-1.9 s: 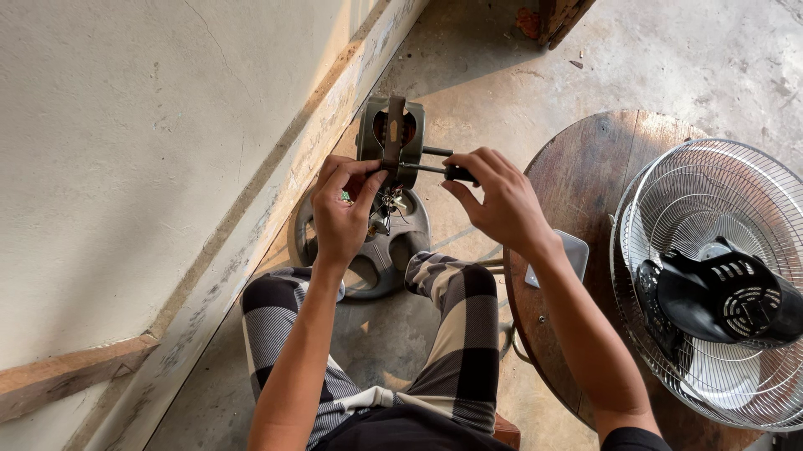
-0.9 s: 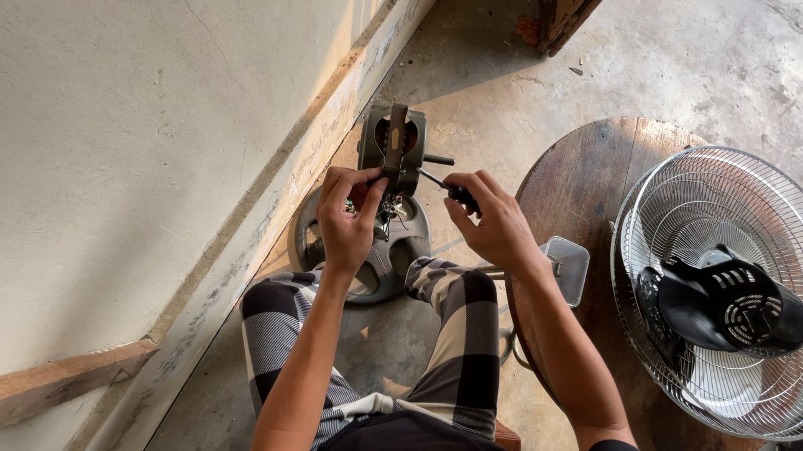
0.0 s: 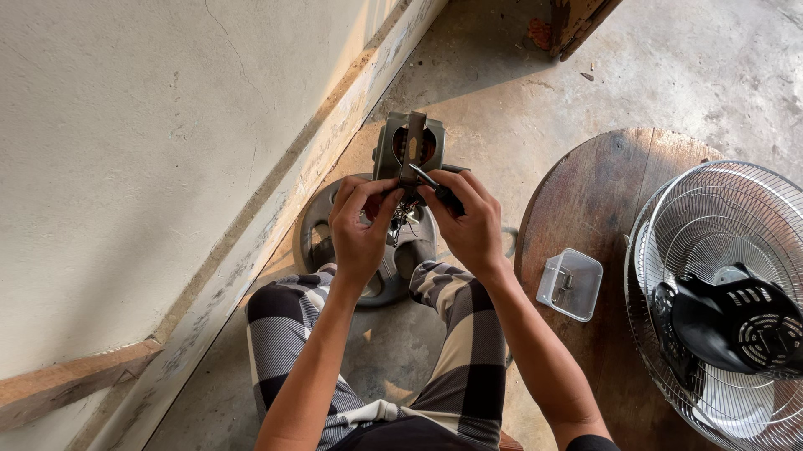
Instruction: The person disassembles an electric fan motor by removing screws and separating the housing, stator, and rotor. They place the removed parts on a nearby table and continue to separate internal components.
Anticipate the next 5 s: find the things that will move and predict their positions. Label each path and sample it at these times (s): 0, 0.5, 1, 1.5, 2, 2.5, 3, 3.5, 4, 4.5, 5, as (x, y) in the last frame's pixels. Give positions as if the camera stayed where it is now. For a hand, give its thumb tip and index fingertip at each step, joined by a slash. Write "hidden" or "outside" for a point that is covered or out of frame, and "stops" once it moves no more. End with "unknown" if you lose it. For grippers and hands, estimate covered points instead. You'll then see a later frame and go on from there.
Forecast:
black-handled screwdriver: (438, 189) (442, 191) (458, 201) (488, 289) (524, 361) (584, 385) (570, 354) (564, 352) (582, 377) (563, 394) (542, 390)
long silver screw: hidden hidden (427, 189) (455, 279) (479, 344) (524, 359) (539, 348) (542, 348) (554, 368) (530, 390) (506, 391)
small metal nut: (548, 334) (548, 334) (548, 334) (548, 334) (548, 334) (548, 334) (548, 334) (548, 340) (548, 365) (527, 384) (509, 385)
left hand: (399, 194)/(395, 183) (398, 194)/(393, 185) (403, 203)/(399, 197) (451, 286)/(451, 272) (476, 355)/(478, 345) (524, 368)/(522, 360) (535, 353)/(534, 345) (538, 351)/(536, 345) (543, 375)/(542, 366) (529, 402)/(529, 393) (505, 406)/(505, 391)
right hand: (423, 191)/(428, 173) (430, 191)/(434, 177) (441, 198)/(450, 187) (466, 293)/(465, 277) (508, 364)/(500, 352) (567, 373)/(559, 369) (556, 346)/(558, 336) (554, 345)/(556, 341) (556, 375)/(554, 361) (536, 394)/(535, 381) (519, 396)/(513, 382)

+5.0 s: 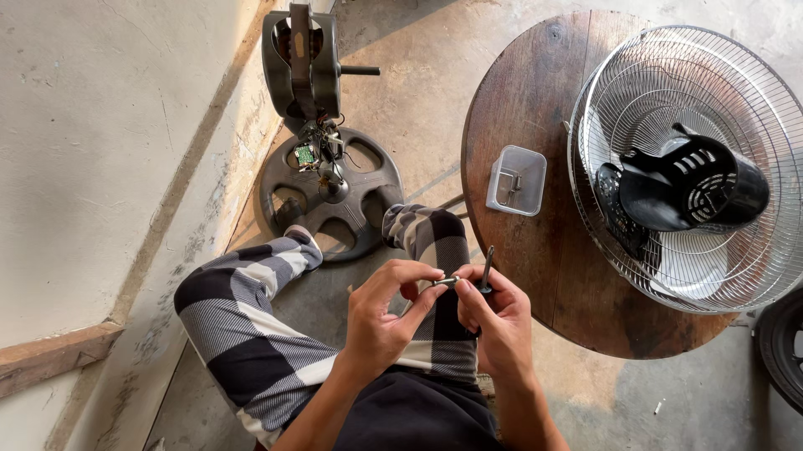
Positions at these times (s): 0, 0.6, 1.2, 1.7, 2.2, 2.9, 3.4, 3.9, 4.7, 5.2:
black-handled screwdriver: (486, 276) (471, 282) (469, 286) (471, 289) (485, 290) (488, 293) (485, 293) (484, 293) (488, 296) (489, 297)
small metal nut: (455, 279) (451, 288) (452, 294) (453, 297) (446, 288) stops
left hand: (441, 290)/(435, 274) (435, 297)/(429, 276) (432, 300)/(429, 276) (428, 304)/(421, 281) (418, 295)/(411, 281) (424, 301)/(420, 285) (424, 301)/(417, 283) (424, 301)/(413, 281) (424, 304)/(410, 280) (425, 305)/(406, 276)
right hand: (464, 286)/(458, 276) (462, 281)/(452, 291) (465, 285)/(446, 300) (464, 286)/(440, 292) (456, 299)/(454, 283) stops

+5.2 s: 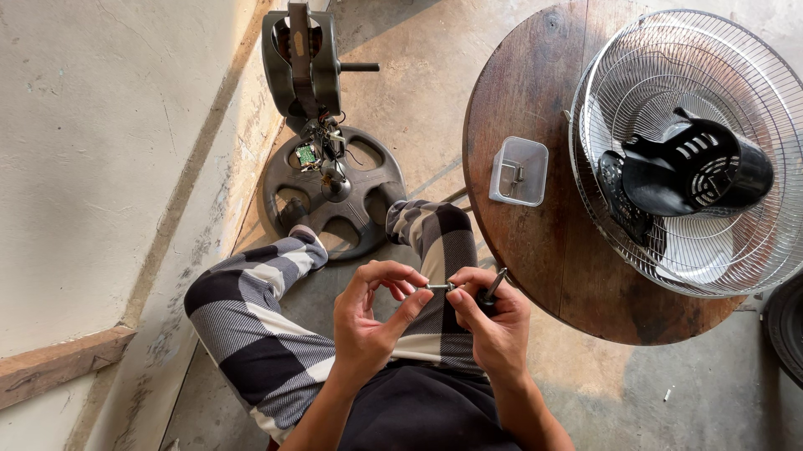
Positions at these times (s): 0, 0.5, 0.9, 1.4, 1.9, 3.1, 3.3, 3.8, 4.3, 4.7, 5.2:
black-handled screwdriver: (492, 291) (487, 287) (487, 295) (493, 302) (521, 294) (555, 218) (556, 215) (543, 217) (477, 206) (433, 176) (415, 120)
long silver screw: (438, 287) (434, 286) (432, 287) (446, 287) (481, 276) (530, 173) hidden hidden hidden hidden hidden
small metal nut: (449, 287) (447, 286) (444, 287) (456, 288) (489, 277) hidden hidden hidden hidden hidden hidden
round metal motor cover: (326, 65) (326, 65) (326, 65) (326, 65) (326, 65) (326, 65) (326, 65) (326, 65) (326, 65) (331, 67) (333, 84)
fan motor with copper windings: (294, 63) (294, 63) (294, 63) (294, 63) (294, 63) (294, 63) (294, 63) (294, 63) (294, 63) (291, 48) (298, 45)
left hand: (428, 300)/(408, 271) (427, 297)/(413, 269) (425, 297)/(416, 276) (436, 298)/(428, 279) (473, 283)/(470, 271) (530, 185)/(536, 163) (532, 177)/(539, 156) (476, 161)/(472, 147) (345, 103)/(329, 81) (324, 110)/(310, 82) (300, 105)/(277, 83)
right hand: (453, 293)/(454, 278) (450, 293)/(450, 277) (447, 295)/(450, 278) (458, 295)/(462, 280) (492, 283)/(495, 272) (538, 210)/(536, 202) (538, 206)/(537, 200) (525, 208)/(522, 202) (455, 204)/(453, 196) (412, 177)/(411, 169) (389, 110)/(390, 94)

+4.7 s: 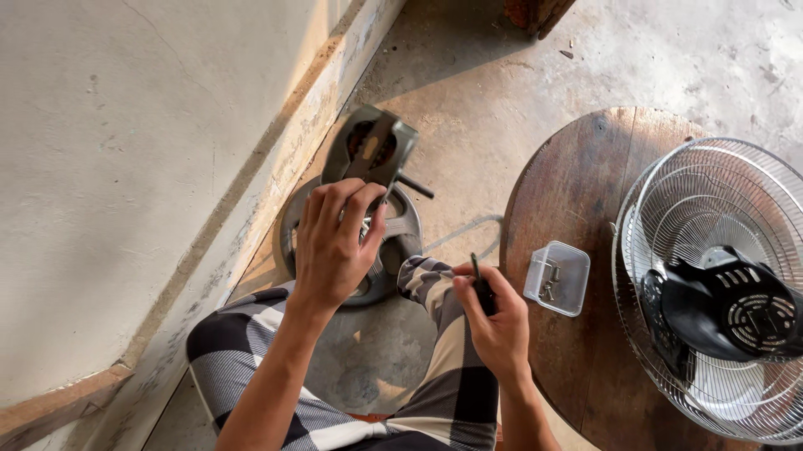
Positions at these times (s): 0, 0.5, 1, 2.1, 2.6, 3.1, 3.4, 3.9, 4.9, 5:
black-handled screwdriver: (481, 284) (469, 221) (457, 193) (460, 202) (460, 216) (460, 218) (458, 226) (475, 259) (542, 363) (544, 367)
round metal motor cover: (395, 163) (393, 176) (390, 176) (395, 183) (397, 197) (394, 202) (392, 210) (400, 243) (435, 334) (436, 338)
fan motor with copper windings: (363, 148) (372, 144) stops
left hand: (383, 208)/(378, 188) (359, 200)/(341, 178) (388, 235)/(336, 184) (398, 236)/(340, 191) (393, 230)/(342, 201) (390, 233)/(342, 207) (382, 238)/(344, 213) (371, 266)/(350, 244) (394, 375)/(379, 343) (394, 377)/(379, 345)
right hand: (459, 282)/(457, 271) (443, 207)/(445, 189) (428, 177)/(434, 155) (433, 189)/(441, 170) (434, 201)/(440, 182) (432, 206)/(440, 186) (431, 215)/(438, 192) (442, 249)/(447, 226) (507, 353)/(502, 327) (508, 358)/(503, 333)

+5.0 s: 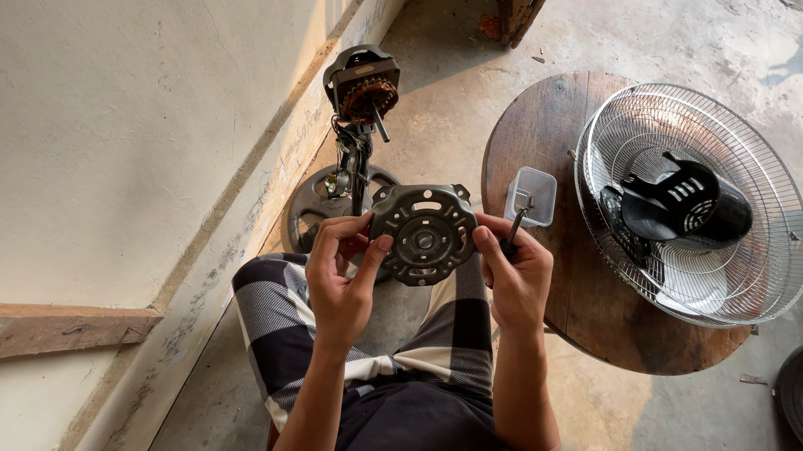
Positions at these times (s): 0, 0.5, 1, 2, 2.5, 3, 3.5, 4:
black-handled screwdriver: (512, 237) (529, 251) (556, 272) (635, 344) (686, 363) (732, 374) (731, 357) (697, 349)
round metal motor cover: (423, 234) (438, 245) (469, 252) (569, 292) (630, 301) (672, 320) (690, 306) (689, 291)
left hand: (386, 242)/(373, 220) (406, 254)/(393, 230) (444, 263)/(441, 228) (567, 318)/(567, 258) (632, 319)/(637, 265) (681, 321)/(699, 278) (700, 303)/(715, 285) (661, 299)/(662, 287)
right hand: (481, 231)/(477, 217) (496, 246)/(493, 230) (523, 268)/(528, 246) (601, 342)/(614, 318) (650, 357)/(682, 329) (705, 362)/(732, 348) (701, 349)/(749, 332) (675, 348)/(695, 328)

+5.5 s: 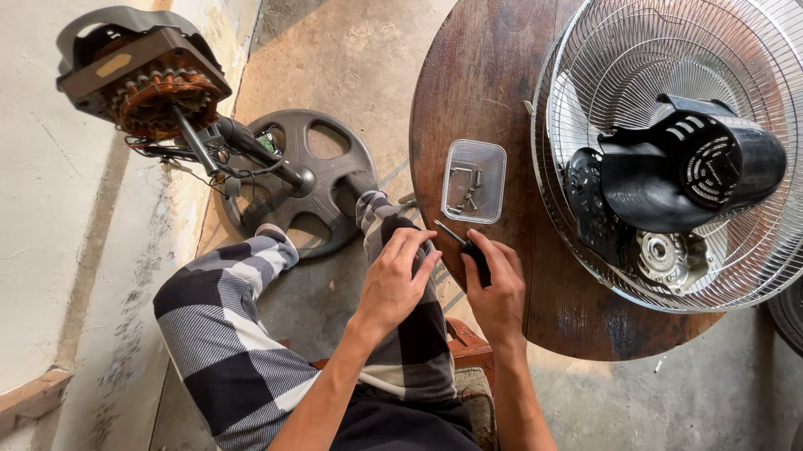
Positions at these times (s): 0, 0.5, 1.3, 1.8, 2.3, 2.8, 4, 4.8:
fan motor with copper windings: (148, 78) (148, 78) (148, 78) (148, 78) (148, 78) (176, 66) (185, 73) (192, 78)
left hand: (438, 254)/(431, 234) (443, 258)/(435, 237) (385, 275)/(377, 249) (217, 226)/(221, 212) (86, 75)/(91, 38) (84, 38)/(149, 39) (117, 99)/(122, 72) (229, 135)/(136, 90)
right hand: (466, 256)/(474, 231) (471, 263)/(483, 240) (429, 288)/(437, 262) (331, 232)/(327, 206) (219, 21)/outside outside/(185, 25) (248, 51)/(242, 18) (248, 99)/(249, 64)

